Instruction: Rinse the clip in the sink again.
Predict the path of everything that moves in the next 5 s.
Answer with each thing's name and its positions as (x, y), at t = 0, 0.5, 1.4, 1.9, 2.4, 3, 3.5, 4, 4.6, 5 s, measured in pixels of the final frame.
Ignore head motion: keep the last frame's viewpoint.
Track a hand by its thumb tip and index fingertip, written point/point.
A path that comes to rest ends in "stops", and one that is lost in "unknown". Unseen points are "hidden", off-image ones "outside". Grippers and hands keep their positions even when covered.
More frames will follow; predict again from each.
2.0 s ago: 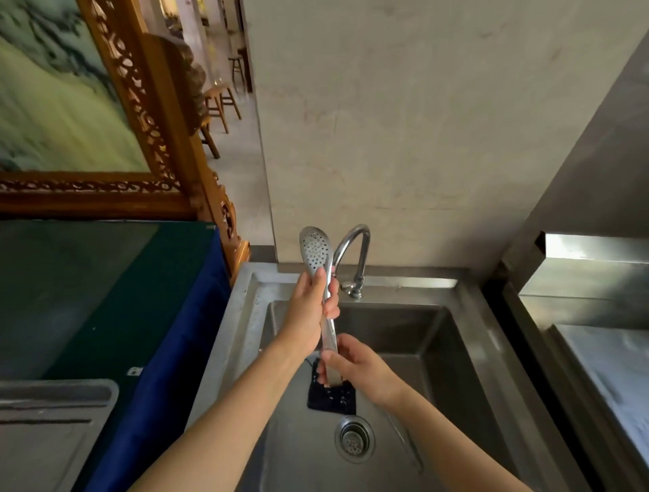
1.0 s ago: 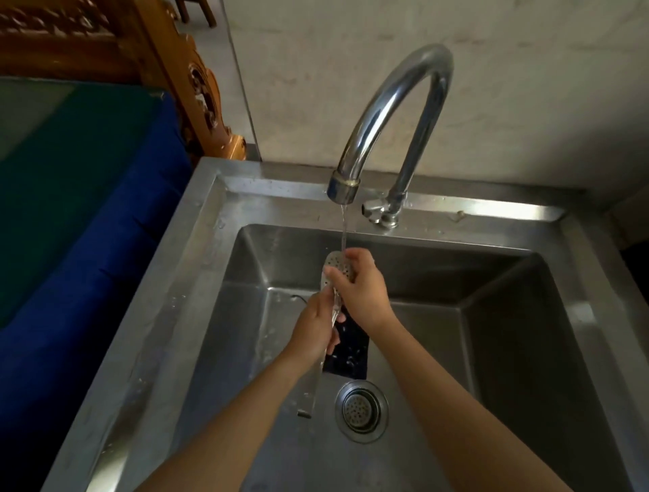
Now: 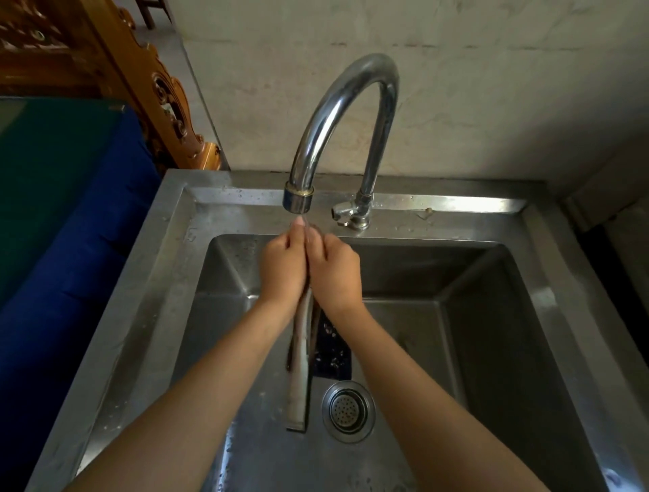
steel tongs with perforated tips: (302, 327) (328, 326) (328, 325) (334, 316) (306, 315) (318, 287) (302, 262) (324, 259) (333, 277) (332, 276)
left hand: (298, 215)/(319, 244) (310, 216)/(329, 241) (317, 220)/(333, 246) (329, 211)/(344, 230) (287, 202)/(299, 224) (307, 196)/(320, 223) (267, 200)/(284, 202) (316, 203)/(324, 209) (316, 179)/(326, 209) (324, 197)/(325, 234)
right hand: (310, 226)/(305, 257) (319, 217)/(312, 250) (327, 211)/(316, 237) (338, 199)/(327, 233) (302, 243)/(302, 274) (317, 242)/(307, 274) (314, 283)/(334, 323) (328, 298)/(342, 325) (313, 324)/(326, 317) (312, 305)/(315, 323)

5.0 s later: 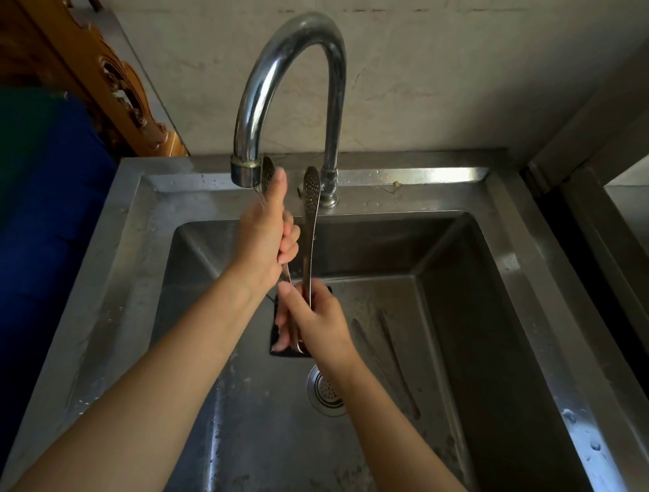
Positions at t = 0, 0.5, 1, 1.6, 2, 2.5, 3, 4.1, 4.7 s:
steel tongs with perforated tips: (298, 254) (297, 268) (295, 279) (299, 286) (294, 273) (292, 252) (296, 230) (275, 246) (266, 275)
left hand: (283, 173)/(287, 211) (272, 196)/(282, 189) (236, 198)/(277, 190) (267, 205)/(288, 215) (268, 171)/(270, 206) (276, 173)/(282, 195) (283, 195)/(297, 214) (233, 239)/(247, 232) (238, 257)/(251, 256)
right hand: (279, 284)/(286, 302) (300, 305)/(293, 339) (301, 310)/(309, 348) (305, 325)/(296, 355) (294, 300)/(309, 337) (289, 277)/(299, 315) (301, 256)/(301, 296) (340, 215)/(348, 252) (265, 202)/(253, 227)

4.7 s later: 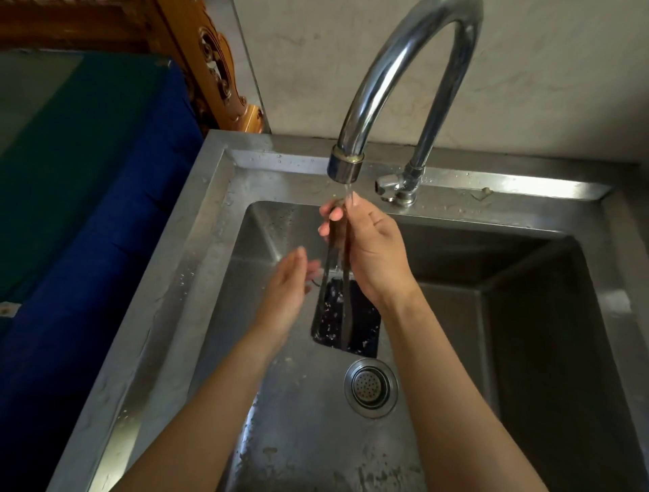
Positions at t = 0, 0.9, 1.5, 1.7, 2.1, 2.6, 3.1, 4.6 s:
steel tongs with perforated tips: (336, 272) (339, 265) (335, 209) (337, 213) (351, 211) (359, 222) (337, 232) (343, 330)
steel tongs with perforated tips: (436, 378) (436, 378) (436, 378) (436, 378) (436, 378) (438, 373) (437, 370) (348, 280)
left hand: (306, 246)/(317, 245) (353, 197)/(370, 229) (344, 182)/(356, 197) (341, 173)/(358, 202) (372, 172)/(362, 214) (384, 185)/(362, 228) (354, 196)/(344, 240) (284, 282)/(299, 259)
right hand: (347, 195)/(331, 220) (367, 160)/(346, 198) (354, 226)/(332, 259) (336, 262)/(327, 256) (355, 263)/(341, 268) (430, 374)/(451, 368) (436, 377)/(443, 375) (343, 282)/(332, 293)

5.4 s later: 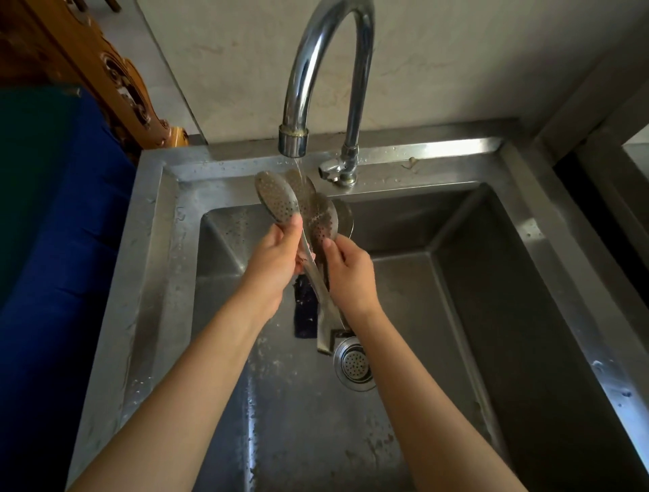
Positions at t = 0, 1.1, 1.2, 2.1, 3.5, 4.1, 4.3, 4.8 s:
steel tongs with perforated tips: (327, 276) (331, 264) (334, 259) (325, 249) (312, 226) (296, 187) (293, 191) (303, 217)
steel tongs with perforated tips: (307, 259) (318, 254) (323, 250) (320, 233) (334, 216) (314, 173) (309, 178) (323, 203)
left hand: (300, 212)/(312, 226) (307, 199)/(312, 178) (311, 200)/(316, 180) (287, 169)/(308, 165) (271, 123)/(290, 124) (307, 163)/(314, 155) (289, 154)/(307, 153) (269, 161)/(299, 199)
right hand: (328, 240)/(322, 262) (321, 203)/(311, 218) (326, 203)/(317, 218) (301, 170)/(301, 183) (310, 222)/(306, 234) (302, 211)/(296, 218) (311, 220)/(307, 215) (320, 224)/(299, 246)

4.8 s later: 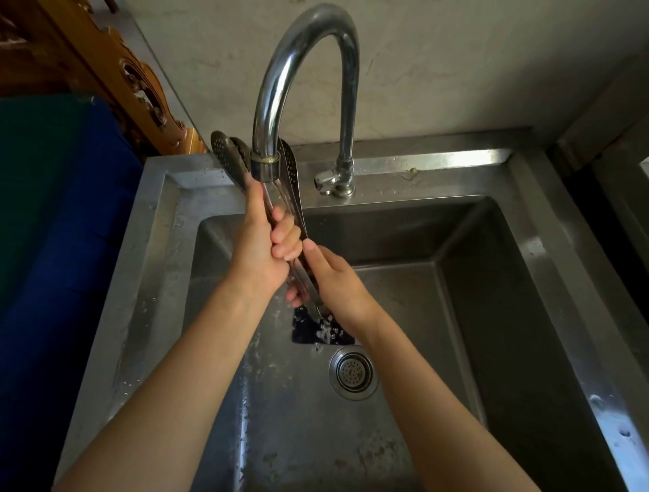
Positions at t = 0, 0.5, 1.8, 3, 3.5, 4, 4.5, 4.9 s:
steel tongs with perforated tips: (287, 233) (288, 268) (308, 276) (257, 215) (246, 201) (273, 210) (283, 281) (302, 286)
steel tongs with perforated tips: (283, 233) (286, 268) (305, 276) (257, 212) (246, 203) (275, 207) (289, 280) (308, 285)
left hand: (254, 177)/(281, 216) (267, 219)/(280, 238) (286, 190)/(306, 204) (206, 182)/(222, 183) (267, 180)/(271, 168) (286, 194)/(290, 194) (290, 321)/(302, 289) (258, 301)/(268, 279)
right hand: (304, 241)/(284, 260) (296, 289)/(296, 284) (299, 309)/(310, 322) (288, 231)/(286, 223) (272, 170)/(279, 191) (291, 194)/(292, 201) (273, 274)/(267, 300) (291, 272)/(278, 290)

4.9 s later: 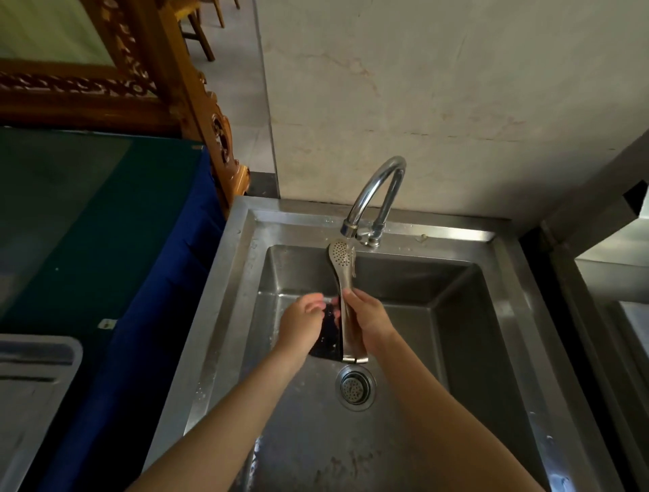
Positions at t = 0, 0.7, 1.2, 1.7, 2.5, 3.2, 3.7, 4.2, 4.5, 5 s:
steel tongs with perforated tips: (348, 301) (360, 285) (366, 288) (326, 236) (348, 295) (346, 353) (355, 406) (323, 409) (316, 397) (278, 387)
steel tongs with perforated tips: (352, 301) (363, 285) (369, 288) (330, 236) (351, 294) (353, 349) (363, 401) (380, 377) (396, 375) (357, 345)
left hand: (320, 306)/(325, 294) (356, 257)/(363, 265) (361, 227)/(371, 232) (314, 176)/(329, 185) (347, 249)/(351, 243) (330, 296)/(337, 298) (357, 376)/(363, 386) (316, 410)/(326, 408) (321, 380)/(326, 394) (284, 374)/(293, 384)
right hand: (342, 291)/(333, 302) (375, 310)/(379, 268) (353, 324)/(365, 317) (321, 274)/(330, 276) (365, 236)/(354, 255) (353, 336)/(344, 371) (351, 388)/(348, 415) (370, 381)/(380, 398) (399, 378)/(396, 374) (355, 348)/(359, 348)

